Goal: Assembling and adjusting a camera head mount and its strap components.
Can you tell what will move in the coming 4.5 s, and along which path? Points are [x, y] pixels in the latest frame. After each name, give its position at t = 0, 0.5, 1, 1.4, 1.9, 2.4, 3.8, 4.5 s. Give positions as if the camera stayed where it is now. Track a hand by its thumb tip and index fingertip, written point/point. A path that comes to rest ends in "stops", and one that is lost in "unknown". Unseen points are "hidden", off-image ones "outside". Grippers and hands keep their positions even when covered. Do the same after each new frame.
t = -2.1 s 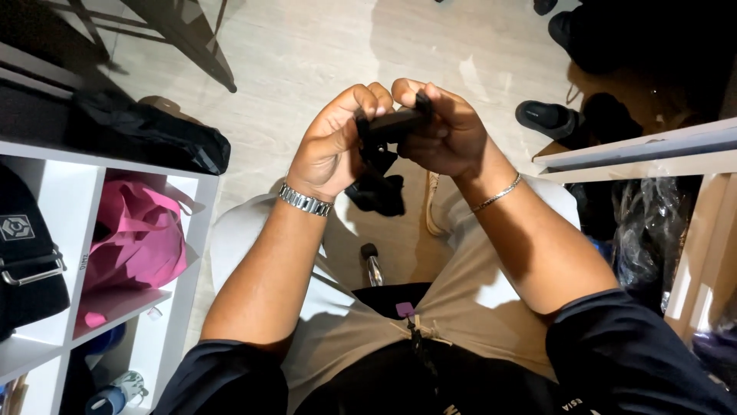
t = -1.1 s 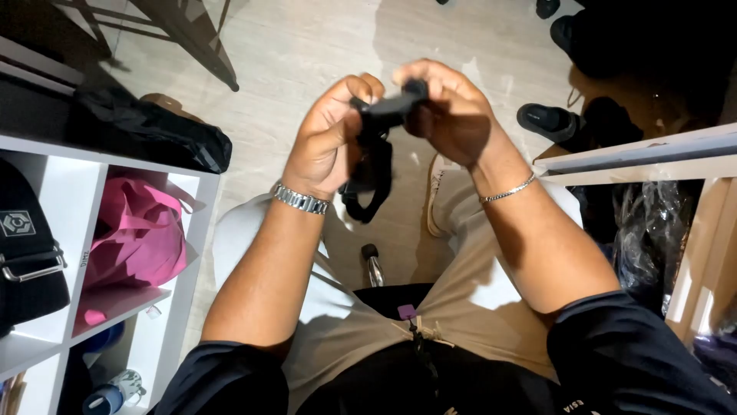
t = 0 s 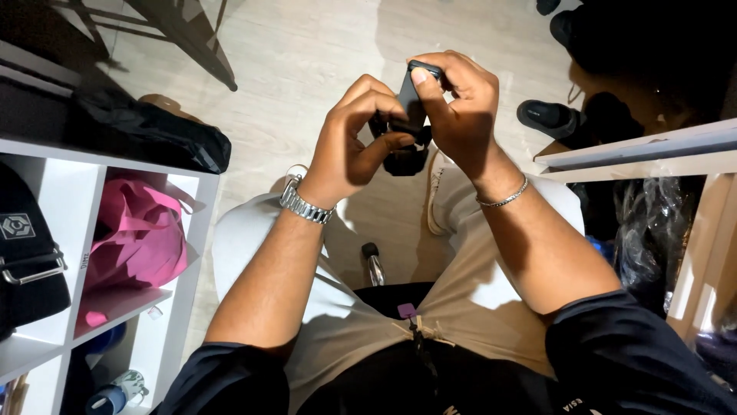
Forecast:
black head mount with phone clamp and strap: [409, 116] [411, 116] [411, 107] [408, 111] [402, 115] [400, 130] [400, 135] [378, 122]
left hand: [410, 140]/[402, 122] [416, 142]/[410, 125] [414, 139]/[408, 113] [416, 133]/[405, 99] [414, 133]/[402, 119] [410, 145]/[398, 136] [368, 118]/[387, 118] [351, 81]/[385, 93]
right hand: [418, 72]/[415, 66] [420, 75]/[418, 62] [418, 83]/[412, 58] [423, 69]/[407, 68] [410, 81]/[413, 80] [412, 106]/[412, 96] [447, 107]/[423, 97] [420, 140]/[423, 119]

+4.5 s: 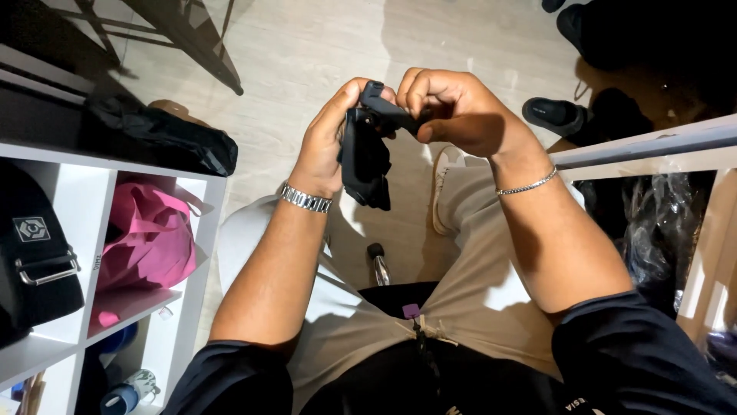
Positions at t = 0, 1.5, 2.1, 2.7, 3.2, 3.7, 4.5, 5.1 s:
black head mount with phone clamp and strap: [375, 123] [372, 90] [392, 105] [428, 92] [496, 120] [527, 82] [479, 82] [445, 75]
left hand: [348, 84]/[382, 95] [390, 95]/[363, 80] [414, 119]/[394, 88] [428, 83]/[427, 76] [492, 96]/[508, 94] [504, 100]/[499, 67] [460, 94]/[463, 82] [432, 87]/[433, 74]
right hand: [417, 141]/[420, 120] [403, 81]/[408, 101] [415, 90]/[421, 106] [456, 108]/[465, 63] [514, 151]/[531, 135] [512, 125]/[539, 108] [473, 128]/[496, 108] [442, 120]/[459, 101]

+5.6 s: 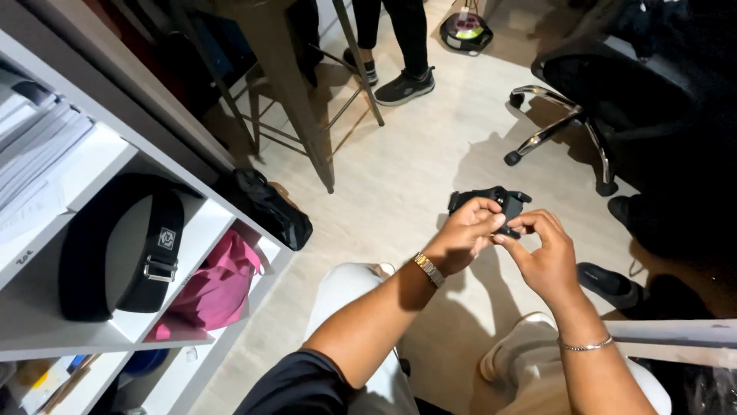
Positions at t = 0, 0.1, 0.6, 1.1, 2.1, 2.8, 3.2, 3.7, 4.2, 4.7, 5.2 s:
black head mount with phone clamp and strap: [497, 207] [504, 208] [517, 214] [518, 215] [520, 229] [532, 248] [538, 246] [539, 250] [533, 258] [528, 257] [532, 226]
left hand: [496, 216]/[497, 208] [499, 218]/[499, 212] [513, 221]/[512, 214] [512, 222]/[512, 216] [512, 233]/[510, 219] [528, 257]/[518, 246] [536, 263]/[535, 240] [535, 267]/[535, 257] [536, 271]/[539, 252] [526, 256]/[531, 239] [505, 214]/[509, 204]
right hand: [498, 239]/[513, 227] [499, 240]/[512, 227] [515, 244]/[534, 223] [514, 246]/[531, 223] [552, 229]/[572, 214] [544, 238]/[544, 230] [549, 237]/[550, 232] [544, 239]/[545, 234] [545, 239]/[546, 242] [544, 233]/[539, 240] [523, 232]/[525, 223]

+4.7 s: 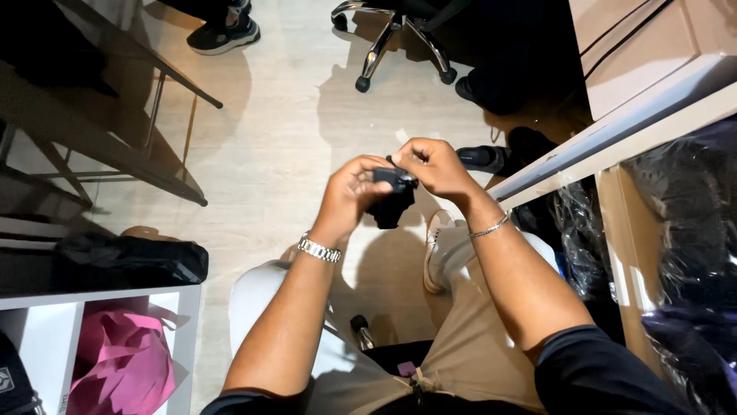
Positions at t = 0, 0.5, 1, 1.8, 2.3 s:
black head mount with phone clamp and strap: [394, 187] [381, 159] [377, 160] [426, 160] [481, 101]
left hand: [390, 188]/[387, 171] [352, 161]/[351, 149] [357, 159]/[344, 156] [394, 170]/[389, 135] [453, 101]/[454, 62]
right hand: [398, 158]/[398, 165] [375, 169]/[375, 158] [379, 183]/[378, 172] [426, 192]/[439, 180] [484, 162]/[492, 131]

